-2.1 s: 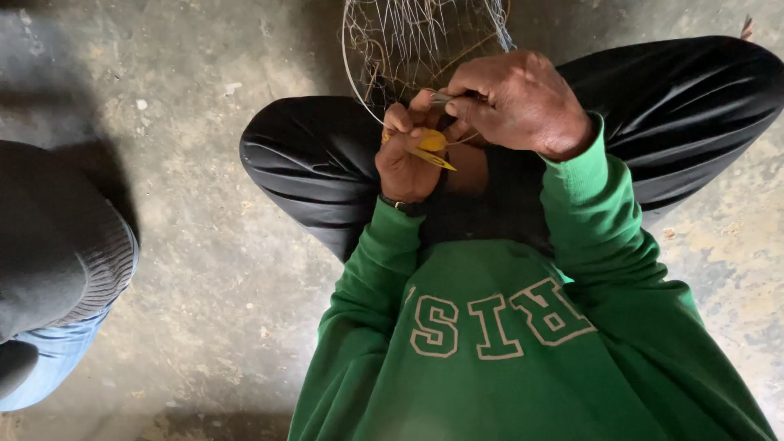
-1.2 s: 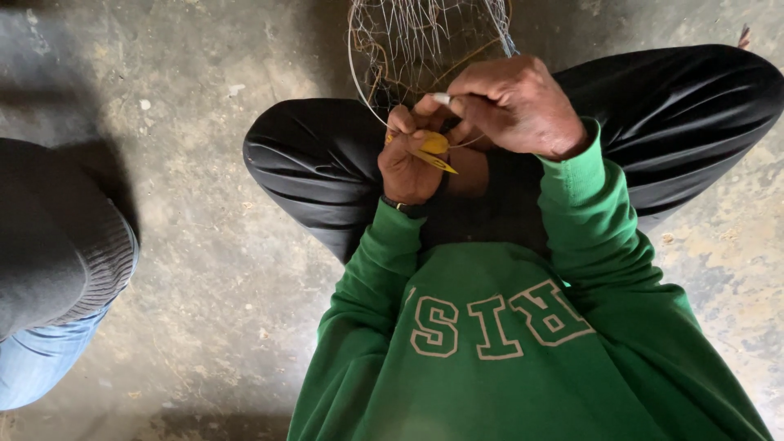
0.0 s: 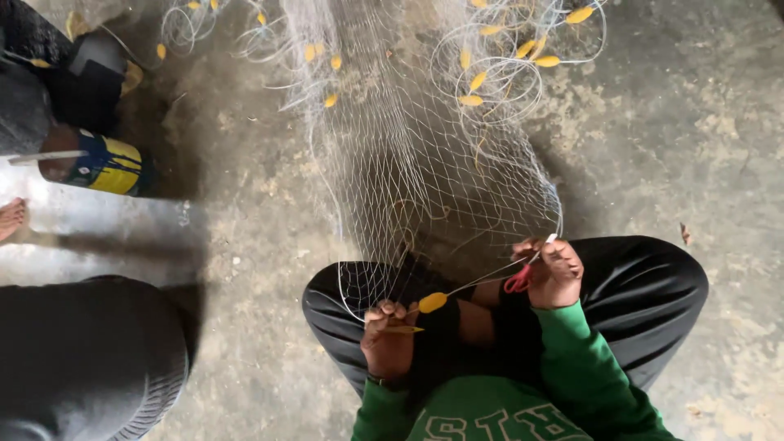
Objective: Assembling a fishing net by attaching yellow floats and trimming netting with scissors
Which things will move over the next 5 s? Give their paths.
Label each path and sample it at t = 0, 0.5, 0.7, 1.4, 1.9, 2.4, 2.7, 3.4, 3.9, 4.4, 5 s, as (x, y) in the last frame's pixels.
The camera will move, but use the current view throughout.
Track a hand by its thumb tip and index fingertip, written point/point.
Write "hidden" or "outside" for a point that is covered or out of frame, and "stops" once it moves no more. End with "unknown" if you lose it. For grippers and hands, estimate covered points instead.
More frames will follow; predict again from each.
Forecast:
white fishing net with yellow floats: (423, 159) (441, 166) (445, 168) (419, 149) (397, 154) (388, 163) (407, 166) (452, 158) (404, 144) (392, 157) (392, 162)
red-handled scissors: (527, 267) (559, 292) (567, 285) hidden hidden (503, 342) (511, 336) (571, 271) (536, 244) (460, 251) (473, 253)
yellow netting needle: (402, 330) (397, 310) (399, 312) (424, 306) (445, 300) (420, 321) (436, 330) (382, 279) (404, 280) (438, 277) (468, 271)
left hand: (384, 319)/(380, 321) (377, 301)/(371, 300) (378, 302)/(373, 301) (425, 282)/(446, 273) (406, 274)/(439, 266) (397, 277)/(418, 283) (412, 283)/(438, 293) (351, 273)/(350, 253) (380, 262)/(373, 252) (421, 261)/(409, 249) (410, 255)/(421, 253)
right hand: (551, 246)/(542, 250) (586, 271)/(572, 270) (596, 263)/(583, 264) (445, 324)/(440, 321) (428, 356)/(426, 354) (485, 321)/(482, 329) (522, 300)/(522, 305) (603, 241)/(590, 244) (546, 224)/(547, 227) (465, 253)/(465, 249) (487, 274)/(491, 271)

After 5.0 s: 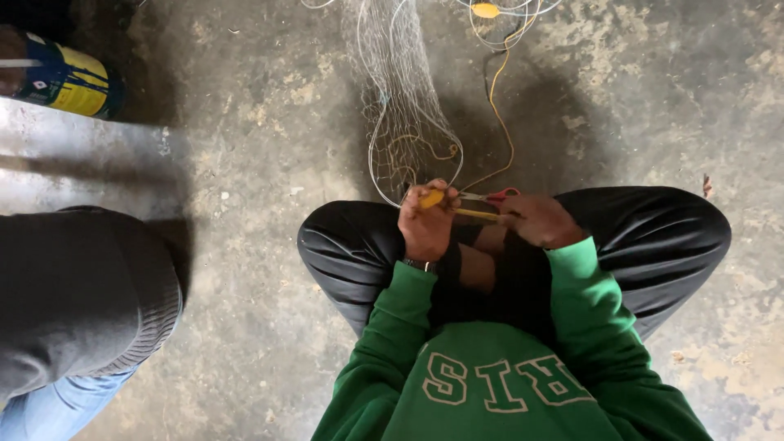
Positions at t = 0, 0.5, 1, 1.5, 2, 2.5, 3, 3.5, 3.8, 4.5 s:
white fishing net with yellow floats: (402, 86) (414, 87) (442, 98) (450, 112) (452, 114) (440, 114) (456, 125) (423, 125) (427, 127) (437, 133)
red-handled scissors: (492, 197) (492, 197) (492, 197) (492, 197) (492, 197) (492, 197) (514, 191) (530, 187) (514, 227) (489, 219)
left hand: (416, 195)/(428, 193) (414, 195)/(434, 188) (428, 204)/(447, 198) (384, 206)/(395, 204) (426, 201)/(411, 192) (433, 198)/(413, 196) (479, 223)/(451, 227) (466, 217)/(444, 225) (470, 215)/(448, 220) (478, 220)/(456, 224)
right hand: (495, 219)/(498, 216) (501, 214)/(505, 215) (521, 199)/(492, 185) (549, 191)/(540, 204) (542, 188)/(537, 201) (514, 188)/(501, 172) (489, 186)/(492, 189) (531, 182)/(531, 168) (512, 215)/(510, 211) (490, 218)/(487, 217)

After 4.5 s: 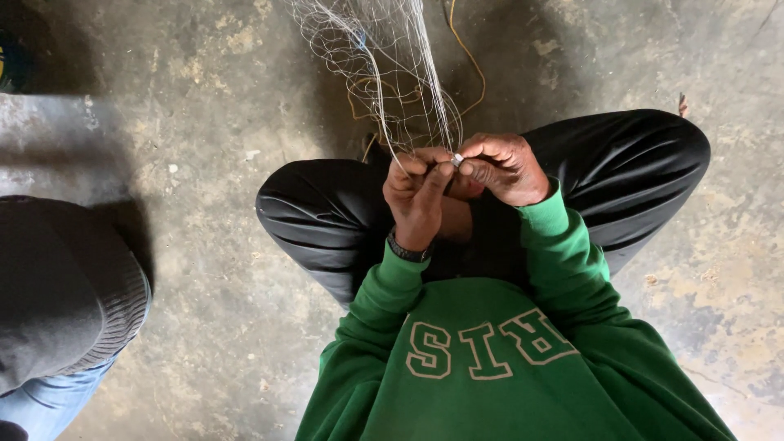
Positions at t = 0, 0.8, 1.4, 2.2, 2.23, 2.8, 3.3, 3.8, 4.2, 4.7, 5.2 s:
white fishing net with yellow floats: (392, 67) (394, 55) (422, 48) (403, 49) (404, 49) (419, 54) (423, 42) (428, 58) (447, 44) (439, 46) (442, 37)
red-handled scissors: (459, 164) (467, 156) (471, 152) stops
left hand: (447, 167)/(424, 173) (363, 150)/(382, 150) (370, 151)/(383, 146) (331, 176)/(335, 182) (333, 175)/(333, 179) (343, 178)/(342, 178) (424, 158)/(428, 158) (364, 89)/(428, 80) (346, 126)/(337, 121) (373, 200)/(367, 196) (374, 200)/(370, 199)
right hand: (460, 163)/(457, 162) (464, 123)/(461, 127) (545, 128)/(519, 122) (630, 96)/(599, 92) (630, 96)/(600, 91) (629, 91)/(599, 87) (507, 131)/(438, 127) (511, 161)/(484, 214) (591, 141)/(590, 172) (649, 104)/(614, 124) (651, 99)/(614, 128)

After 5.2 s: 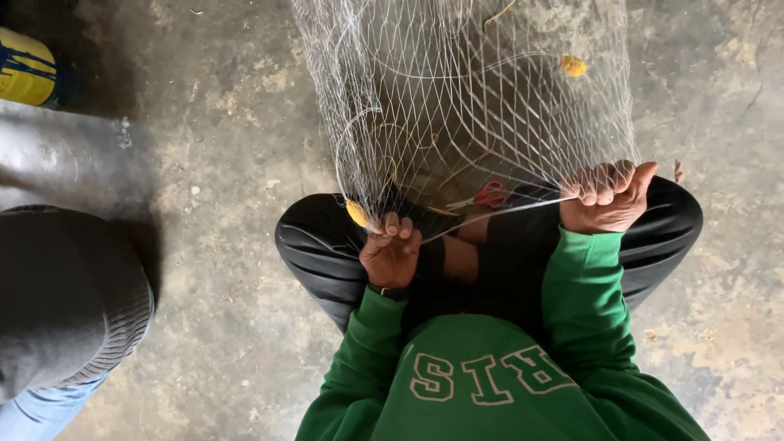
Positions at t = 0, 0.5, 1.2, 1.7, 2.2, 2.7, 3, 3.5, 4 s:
white fishing net with yellow floats: (466, 98) (422, 89) (454, 105) (411, 112) (436, 113) (448, 108) (440, 105) (451, 112) (464, 111)
left hand: (391, 236)/(388, 235) (447, 224)/(435, 223) (398, 219)/(401, 207) (400, 220)/(403, 207) (410, 219)/(413, 206) (408, 219)/(413, 207) (439, 215)/(444, 208) (369, 216)/(364, 210) (365, 232)/(357, 230)
right hand: (651, 166)/(618, 189) (480, 206)/(467, 198) (595, 167)/(590, 176) (531, 192)/(512, 206) (475, 212)/(475, 198) (613, 166)/(568, 161) (478, 207)/(449, 196) (583, 169)/(561, 198) (640, 162)/(609, 173)

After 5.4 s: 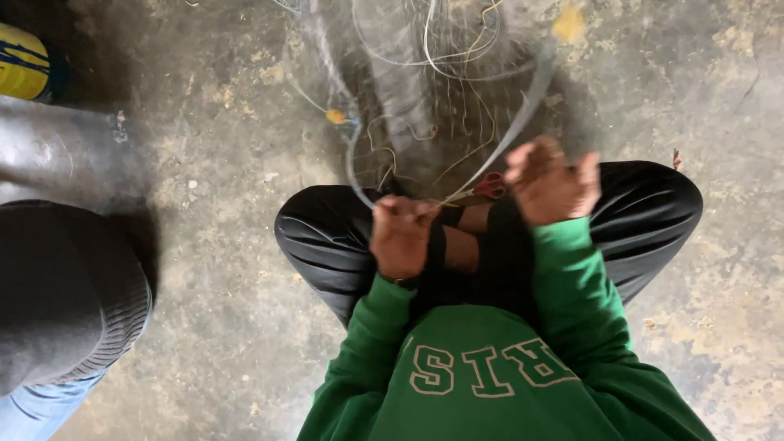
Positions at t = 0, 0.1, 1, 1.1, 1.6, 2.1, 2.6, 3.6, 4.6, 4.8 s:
white fishing net with yellow floats: (423, 86) (422, 87) (458, 95) (458, 95) (468, 92) (466, 100) (467, 103) (441, 76) (456, 27) (457, 4)
left hand: (379, 210)/(392, 202) (398, 208)/(413, 200) (357, 196)/(357, 191) (357, 199)/(351, 192) (348, 205)/(361, 191) (357, 204)/(345, 192) (375, 214)/(367, 211) (401, 224)/(391, 220) (348, 179)/(362, 184) (353, 171)/(373, 163)
right hand: (595, 157)/(545, 141) (568, 165)/(508, 155) (623, 149)/(604, 165) (625, 148)/(607, 165) (643, 148)/(620, 162) (656, 145)/(635, 150) (657, 142)/(640, 146) (550, 133)/(526, 113) (568, 151)/(559, 159) (536, 166)/(526, 175)

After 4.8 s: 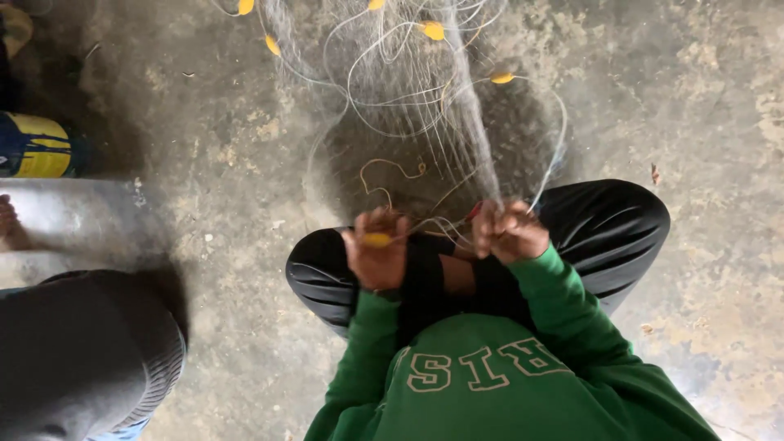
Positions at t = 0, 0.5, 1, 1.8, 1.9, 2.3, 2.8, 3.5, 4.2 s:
white fishing net with yellow floats: (423, 86) (443, 102) (414, 113) (407, 116) (405, 115) (405, 118) (398, 128) (388, 138) (368, 135)
red-handled scissors: (473, 214) (473, 214) (473, 214) (473, 214) (473, 214) (473, 214) hidden hidden (522, 220)
left hand: (349, 232)/(366, 225) (455, 210)/(453, 220) (343, 234)/(399, 227) (335, 226)/(383, 225) (332, 224)/(382, 228) (332, 231)/(396, 218) (317, 233)/(370, 241) (327, 227)/(376, 236) (311, 235)/(364, 244)
right hand: (508, 222)/(501, 231) (496, 239)/(484, 250) (505, 228)/(494, 231) (497, 229)/(485, 237) (494, 231)/(484, 238) (498, 225)/(487, 232) (504, 209)/(489, 203) (459, 216)/(454, 203) (508, 212)/(510, 195)

